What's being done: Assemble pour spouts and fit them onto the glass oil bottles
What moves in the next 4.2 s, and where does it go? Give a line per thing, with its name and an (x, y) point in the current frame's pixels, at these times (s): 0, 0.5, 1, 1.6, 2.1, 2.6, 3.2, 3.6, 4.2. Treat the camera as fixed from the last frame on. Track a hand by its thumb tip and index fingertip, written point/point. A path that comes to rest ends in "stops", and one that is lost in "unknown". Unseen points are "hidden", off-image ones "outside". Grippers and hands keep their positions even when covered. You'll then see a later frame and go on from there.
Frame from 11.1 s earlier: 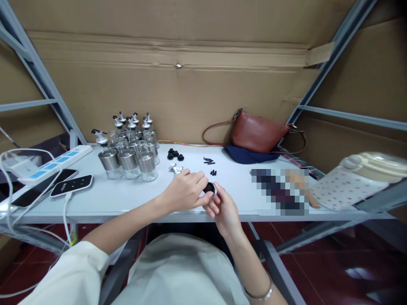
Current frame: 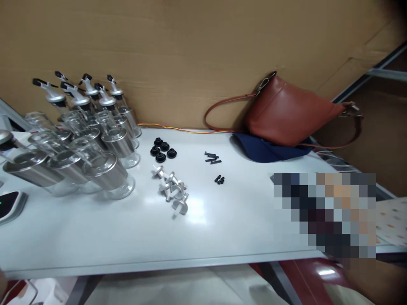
pile of silver spout bodies: (173, 190) (173, 190) (173, 190) (173, 190) (177, 186) stops

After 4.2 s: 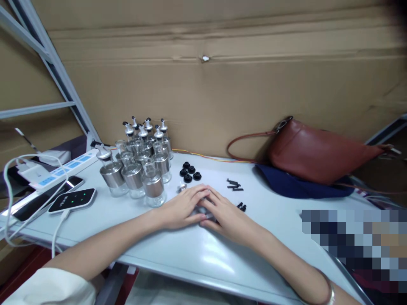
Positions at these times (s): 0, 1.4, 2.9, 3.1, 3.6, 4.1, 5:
left hand: (205, 219)/(210, 195) (201, 224)/(211, 205) (194, 210)/(208, 206) (203, 219)/(206, 190) (207, 223)/(205, 190) (201, 226)/(205, 191) (201, 222)/(200, 183)
right hand: (201, 222)/(193, 201) (226, 216)/(216, 208) (219, 213)/(208, 207) (214, 224)/(205, 189) (208, 220)/(202, 188) (224, 221)/(206, 190) (213, 216)/(208, 187)

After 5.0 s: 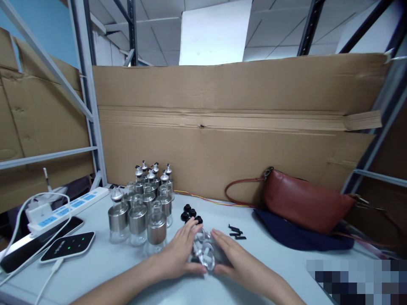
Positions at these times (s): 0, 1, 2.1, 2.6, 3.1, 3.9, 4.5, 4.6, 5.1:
glass oil bottle with steel sleeve: (156, 230) hidden (156, 243) (157, 258) (157, 244) (157, 225) stops
glass oil bottle with steel sleeve: (118, 219) (118, 219) (118, 219) (118, 219) (118, 219) (118, 219) (117, 229) (116, 239) (174, 303)
silver pour spout with black stopper: (116, 195) (116, 195) (116, 195) (116, 195) (116, 195) (116, 195) (112, 201) (112, 209) (174, 256)
small black spout lever: (115, 186) (115, 186) (115, 186) (115, 186) (115, 186) (115, 186) (112, 193) (111, 200) (178, 244)
left hand: (206, 277)/(203, 227) (174, 226)/(182, 211) (155, 233)/(158, 225) unknown
right hand: (218, 269)/(211, 233) (215, 246)/(208, 221) (159, 244)/(154, 227) (161, 270)/(151, 255) (170, 224)/(166, 211) (165, 235)/(157, 225) (160, 251)/(153, 245) (160, 248)/(153, 242) (171, 250)/(172, 255)

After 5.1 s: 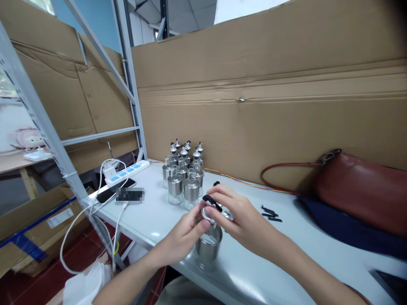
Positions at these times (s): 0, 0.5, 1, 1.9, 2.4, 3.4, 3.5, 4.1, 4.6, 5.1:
glass oil bottle with steel sleeve: (208, 243) (220, 246) (218, 245) (218, 241) (203, 243) (160, 182) stops
silver pour spout with black stopper: (209, 211) (220, 212) (217, 210) (220, 211) (238, 190) (253, 202) (260, 197) (266, 208) (250, 200) (250, 201)
small black spout lever: (213, 202) (222, 203) (219, 200) (225, 193) (236, 176) (261, 188) (269, 185) (270, 192) (282, 212) (281, 221)
left hand: (208, 217)/(214, 201) (223, 219)/(228, 219) (221, 220)/(220, 223) (225, 228)/(225, 223) (210, 218)/(216, 211) (160, 161)/(159, 161) (159, 162)/(154, 157) (265, 220)/(264, 209) (248, 211)/(249, 201) (249, 212)/(250, 202)
right hand: (208, 205)/(208, 210) (220, 204)/(230, 221) (218, 202)/(222, 215) (219, 196)/(219, 213) (235, 171)/(232, 190) (260, 188)/(247, 198) (268, 185)/(255, 194) (271, 192)/(277, 213) (287, 214)/(277, 215) (295, 226)/(284, 224)

